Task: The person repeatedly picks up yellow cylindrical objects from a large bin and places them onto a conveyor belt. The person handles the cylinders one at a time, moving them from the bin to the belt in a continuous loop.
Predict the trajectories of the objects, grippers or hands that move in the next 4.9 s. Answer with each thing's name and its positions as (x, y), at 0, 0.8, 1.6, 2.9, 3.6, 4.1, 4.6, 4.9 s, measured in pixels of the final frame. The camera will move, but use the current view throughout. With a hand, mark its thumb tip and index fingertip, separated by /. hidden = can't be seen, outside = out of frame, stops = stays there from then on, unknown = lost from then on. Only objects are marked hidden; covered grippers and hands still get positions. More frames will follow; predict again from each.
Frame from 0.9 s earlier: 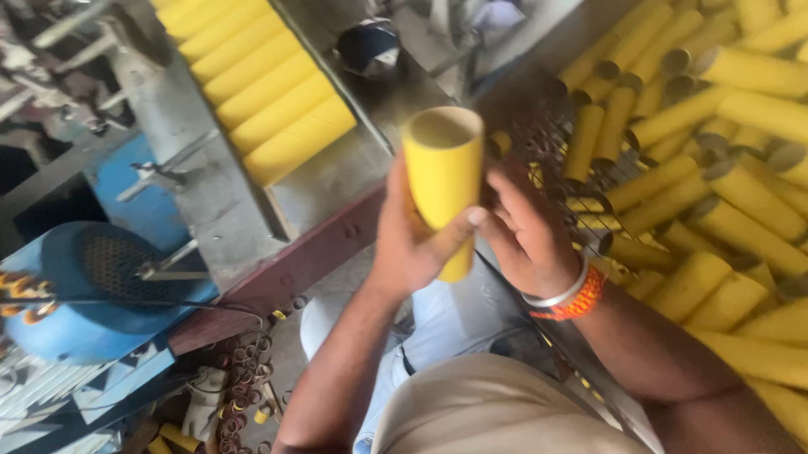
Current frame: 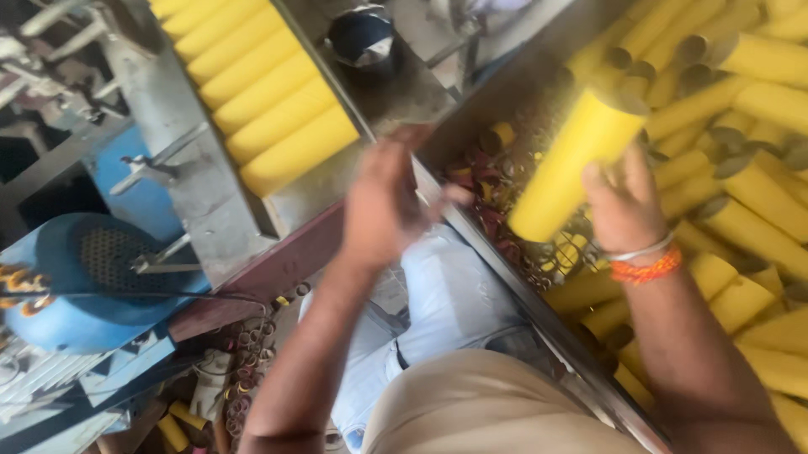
yellow cardboard tube: (574, 166) (321, 179) (246, 126) stops
yellow cardboard tube: hidden hidden (357, 194) (268, 139) stops
yellow cardboard tube: hidden hidden hidden hidden (316, 211) (308, 169) (265, 134) (265, 134)
yellow cardboard tube: hidden hidden hidden hidden hidden (619, 248) (586, 222) (500, 215)
left hand: (463, 199)/(419, 131) (330, 197)/(315, 146) (408, 218)/(366, 147) (426, 255)/(410, 207) (400, 203)/(367, 134) (351, 172)/(333, 127) (492, 227)/(477, 180) (528, 221)/(491, 148)
right hand: (584, 169)/(591, 123) (578, 305)/(574, 283) (428, 211)/(417, 183) (613, 326)/(619, 298) (528, 215)/(530, 192) (617, 284)/(627, 268) (569, 230)/(611, 193) (521, 239)/(516, 206)

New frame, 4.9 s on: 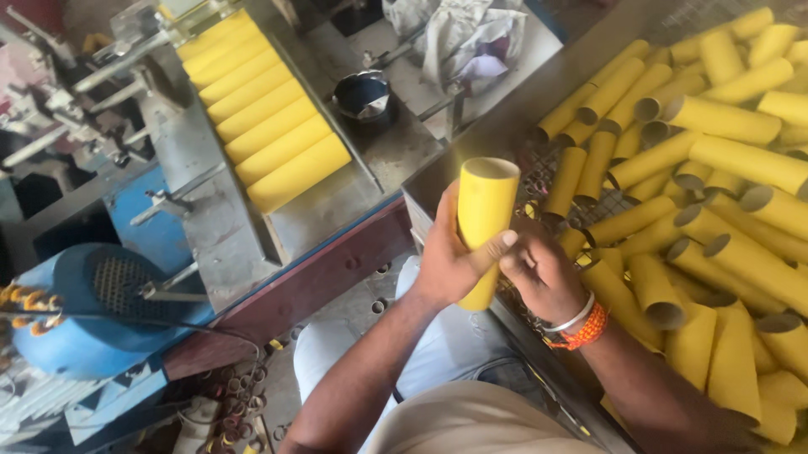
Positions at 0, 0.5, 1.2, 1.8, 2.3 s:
yellow cardboard tube: (485, 230) (308, 211) (285, 173) stops
yellow cardboard tube: hidden (558, 246) (443, 207) (316, 209) (302, 190)
yellow cardboard tube: hidden hidden hidden (658, 293) (609, 240)
left hand: (511, 237)/(478, 176) (334, 224)/(319, 178) (468, 245)/(435, 189) (335, 221)/(323, 178) (411, 244)/(383, 194)
right hand: (507, 257)/(502, 229) (526, 283)/(540, 260) (478, 275)/(483, 215) (663, 304)/(681, 283) (584, 253)/(607, 228)

